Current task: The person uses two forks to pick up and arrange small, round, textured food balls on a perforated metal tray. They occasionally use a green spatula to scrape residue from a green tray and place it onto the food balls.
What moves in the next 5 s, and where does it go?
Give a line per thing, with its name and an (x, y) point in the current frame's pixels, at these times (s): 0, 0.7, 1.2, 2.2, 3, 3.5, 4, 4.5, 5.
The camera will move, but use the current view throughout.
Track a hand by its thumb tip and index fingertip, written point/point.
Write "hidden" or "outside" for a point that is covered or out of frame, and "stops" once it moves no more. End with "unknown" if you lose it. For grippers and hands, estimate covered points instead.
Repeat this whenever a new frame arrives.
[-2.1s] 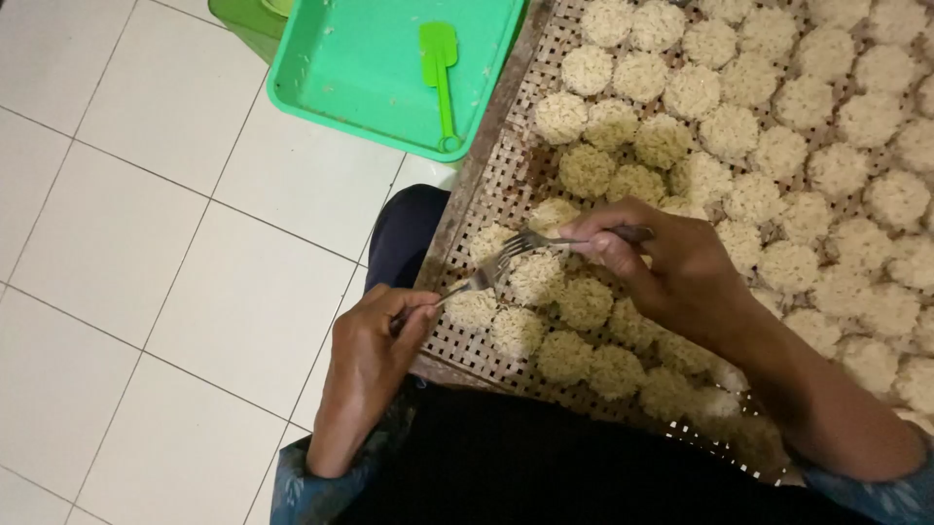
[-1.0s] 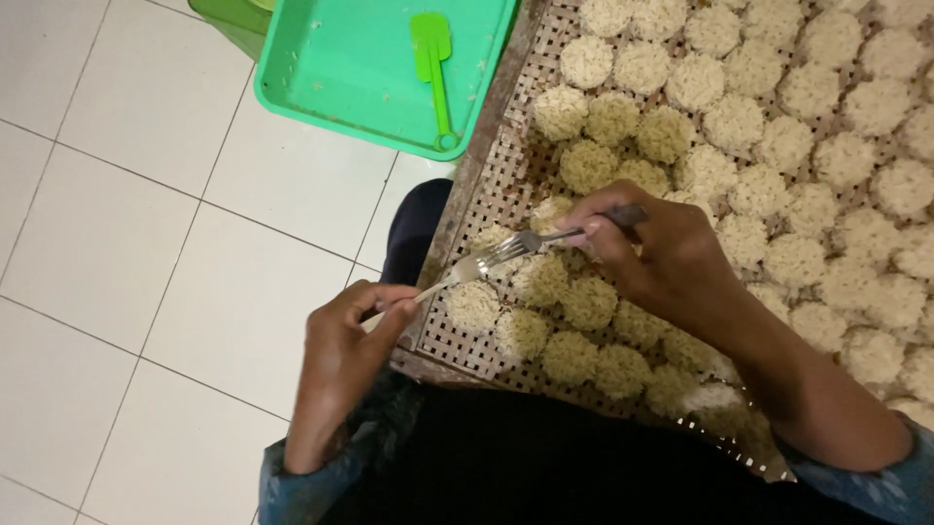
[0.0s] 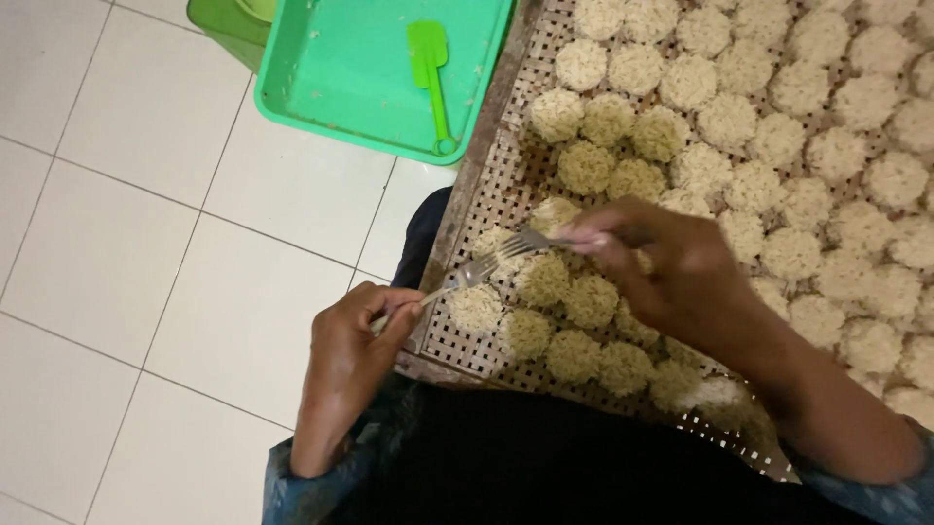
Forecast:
light silver fork: (444, 289) outside outside outside outside outside outside outside outside
dark steel fork: (563, 242) outside outside outside outside outside outside outside outside
left hand: (419, 310)/(422, 304) outside outside outside outside outside outside outside outside
right hand: (589, 245)/(585, 240) outside outside outside outside outside outside outside outside

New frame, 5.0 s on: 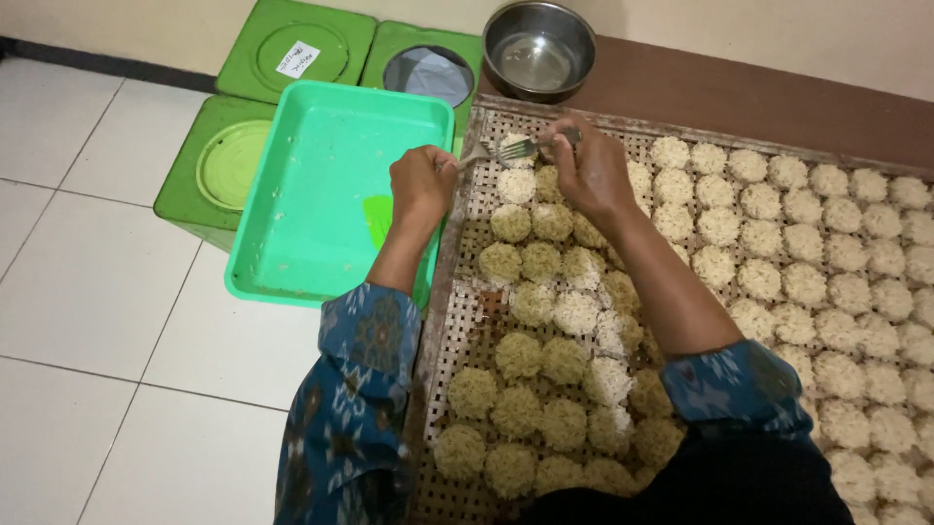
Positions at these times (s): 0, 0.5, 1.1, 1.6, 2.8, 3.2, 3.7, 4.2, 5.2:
light silver fork: (466, 160) (477, 169) (467, 155) (474, 156) (531, 159) (533, 141) (465, 127) (453, 141) (373, 72)
dark steel fork: (540, 143) (562, 134) (548, 122) (563, 119) (606, 127) (563, 112) (485, 123) (463, 117) (361, 87)
left hand: (450, 168)/(456, 168) (466, 176)/(469, 175) (451, 162)/(454, 164) (461, 168)/(468, 171) (513, 174)/(524, 182) (541, 141)/(544, 155) (484, 129)/(493, 142) (462, 143)/(474, 149) (374, 113)/(391, 118)
right hand: (553, 140)/(543, 134) (577, 126)/(562, 121) (561, 112)/(553, 116) (572, 113)/(565, 118) (624, 115)/(612, 125) (579, 126)/(567, 122) (559, 145)/(530, 102) (513, 77)/(541, 92) (370, 302)/(382, 280)

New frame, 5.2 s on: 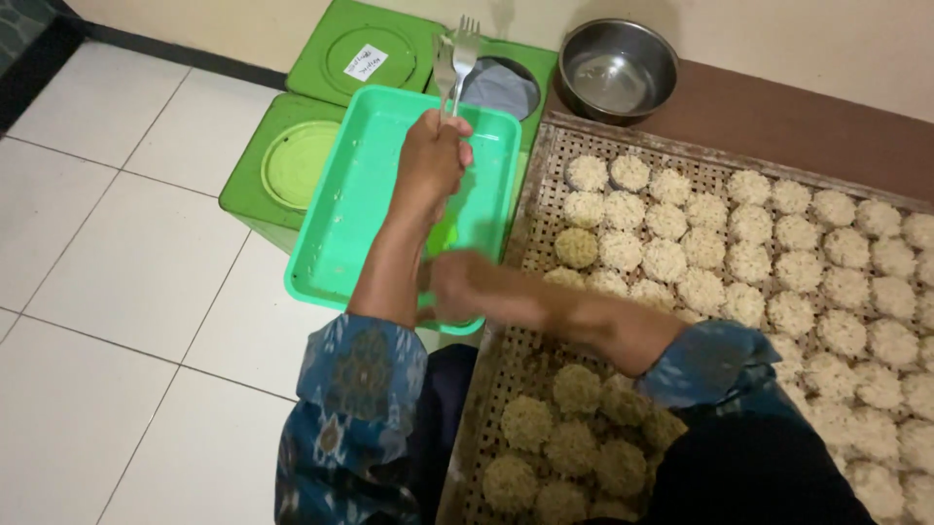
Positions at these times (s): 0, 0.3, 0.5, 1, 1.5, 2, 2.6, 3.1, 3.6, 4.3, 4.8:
light silver fork: (458, 85) (459, 76) (353, 34) (362, 63) (293, 129) (279, 150) (294, 205) (302, 229) (371, 218) (398, 188) (378, 148)
dark steel fork: (444, 99) (445, 86) (338, 34) (352, 63) (280, 133) (265, 161) (277, 216) (283, 251) (352, 233) (383, 197) (361, 176)
green plastic tray: (406, 207) (392, 203) (403, 181) (502, 111) (411, 168) (403, 199) (441, 259) (465, 266) (527, 248) (561, 219) (547, 190)
lime green spatula: (444, 241) (444, 241) (444, 241) (444, 241) (444, 241) (445, 256) (533, 227) (649, 147) (544, 187) (492, 289) (602, 259)
left hand: (453, 126)/(469, 133) (450, 114)/(466, 120) (373, 66)/(375, 70) (418, 90)/(360, 96) (327, 169)/(299, 170) (311, 192)/(287, 195) (316, 253)/(306, 243) (329, 296)/(320, 247) (404, 274)/(392, 235) (423, 242)/(409, 202) (395, 208)/(368, 162)
right hand: (422, 317)/(433, 294) (424, 315)/(417, 309) (446, 287)/(410, 276) (541, 259)/(533, 254) (461, 258)/(472, 215) (432, 266)/(432, 212) (561, 240)/(533, 215) (617, 161)/(606, 127) (521, 184)/(514, 176) (454, 293)/(449, 283) (564, 277)/(530, 260)

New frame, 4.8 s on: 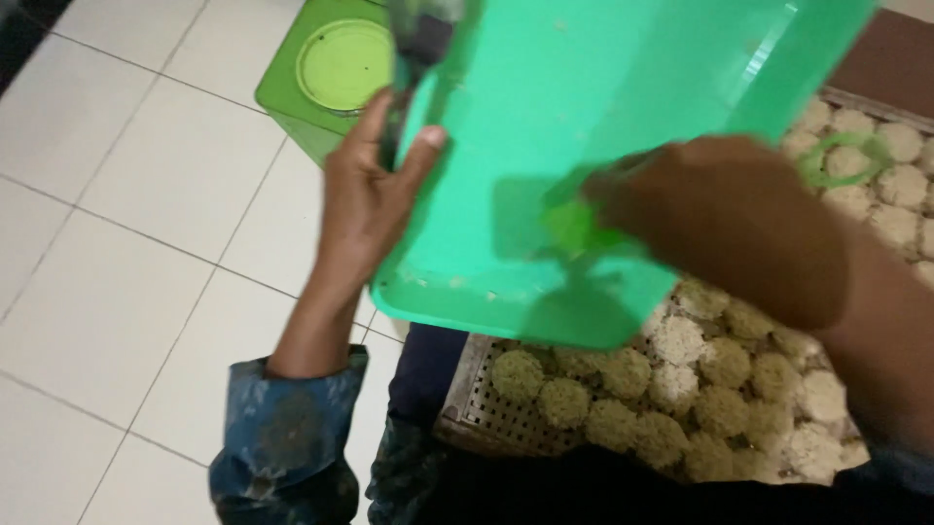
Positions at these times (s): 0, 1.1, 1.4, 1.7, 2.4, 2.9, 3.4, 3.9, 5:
light silver fork: (416, 66) (368, 67) (393, 75) (382, 66) (264, 66) (274, 123) (283, 125) (292, 140) (634, 23)
dark steel fork: (397, 99) (354, 94) (376, 95) (366, 89) (255, 75) (265, 125) (273, 121) (282, 140) (636, 1)
green plastic tray: (606, 117) (594, 100) (612, 110) (571, 99) (436, 82) (375, 95) (374, 105) (394, 108) (394, 108)
lime green spatula: (664, 197) (544, 230) (532, 230) (579, 220) (607, 151) (744, 135) (704, 117) (745, 98) (440, 144)
left hand: (435, 137)/(404, 84) (411, 122)/(397, 88) (432, 121)/(420, 86) (419, 111)/(407, 81) (308, 106)/(293, 83) (309, 134)/(292, 124) (316, 127)/(295, 135) (297, 161)/(311, 150) (652, 54)/(664, 28)
right hand: (619, 216)/(579, 198) (500, 233)/(493, 229) (493, 239)/(484, 232) (525, 230)/(522, 216) (606, 137)/(582, 153) (741, 115)/(734, 113) (710, 119)/(709, 106) (754, 93)/(746, 95) (636, 121)/(649, 100)

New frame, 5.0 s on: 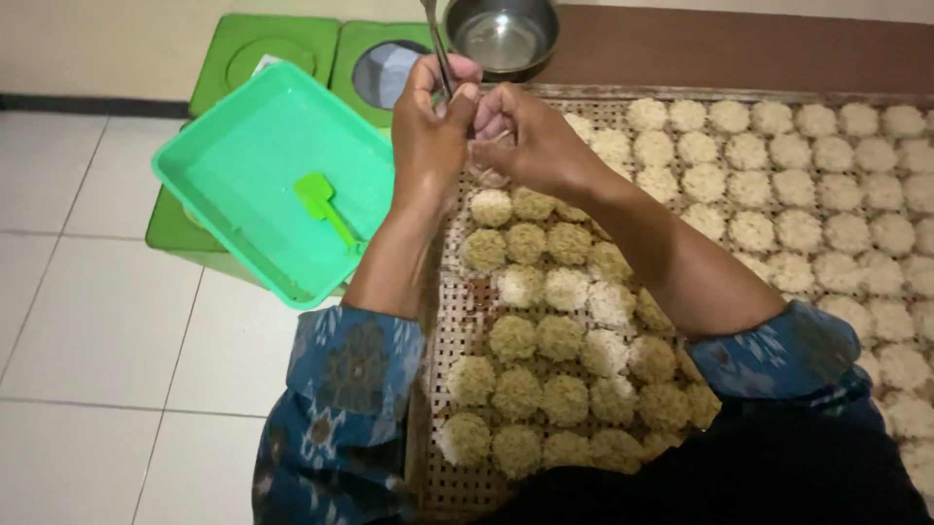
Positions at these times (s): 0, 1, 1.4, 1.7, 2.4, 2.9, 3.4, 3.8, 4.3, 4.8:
light silver fork: (445, 76) (456, 198) (469, 208) (468, 204) (489, 201) (479, 192) (474, 178) (468, 176) (472, 171) (496, 155)
dark steel fork: (439, 58) (605, 126) (593, 139) (560, 159) (578, 149) (563, 166) (582, 158) (571, 137) (577, 121) (560, 141)
left hand: (470, 97)/(470, 75) (436, 213)/(447, 197) (445, 221)/(454, 213) (444, 220)/(449, 210) (466, 206)/(473, 210) (459, 209)/(467, 200) (457, 199)/(464, 196) (451, 191)/(457, 187) (449, 184)/(455, 180) (482, 169)/(491, 165)
right hand: (474, 154)/(480, 135) (666, 87)/(664, 82) (610, 116)/(606, 115) (565, 145)/(563, 145) (579, 144)/(573, 146) (570, 156)/(566, 156) (592, 148)/(584, 146) (577, 136)/(569, 130) (592, 114)/(582, 119) (565, 144)/(559, 143)

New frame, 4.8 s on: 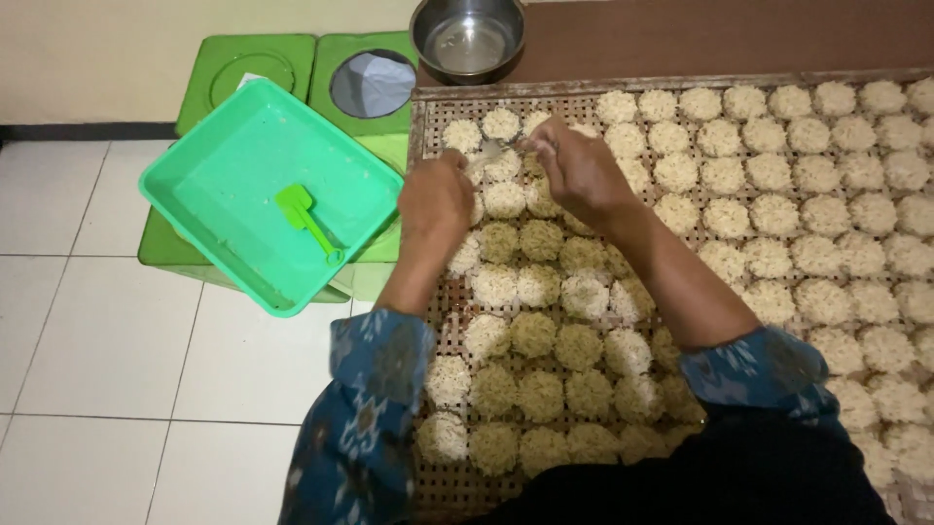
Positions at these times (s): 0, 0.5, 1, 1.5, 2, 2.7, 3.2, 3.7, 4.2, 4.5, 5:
light silver fork: (471, 160) (464, 157) (441, 171) (442, 177) (444, 170) (458, 157) (472, 140) (472, 142) (472, 138) (452, 136) (466, 137)
dark steel fork: (531, 143) (548, 130) (513, 142) (503, 136) (495, 147) (546, 107) (546, 93) (558, 93) (553, 97) (540, 98) (557, 82)
left hand: (459, 175)/(467, 171) (448, 174)/(459, 172) (420, 177)/(425, 184) (423, 187)/(427, 190) (423, 184)/(427, 189) (438, 166)/(443, 167) (448, 152)/(458, 153) (447, 154)/(455, 157) stops
right hand: (535, 145)/(530, 145) (557, 126)/(546, 127) (521, 134)/(519, 146) (502, 118)/(506, 129) (493, 135)/(495, 146) (566, 86)/(560, 92) (567, 69)/(557, 79) (575, 72)/(568, 77) (572, 76)/(563, 86) (554, 78)/(550, 83) (576, 61)/(564, 73)

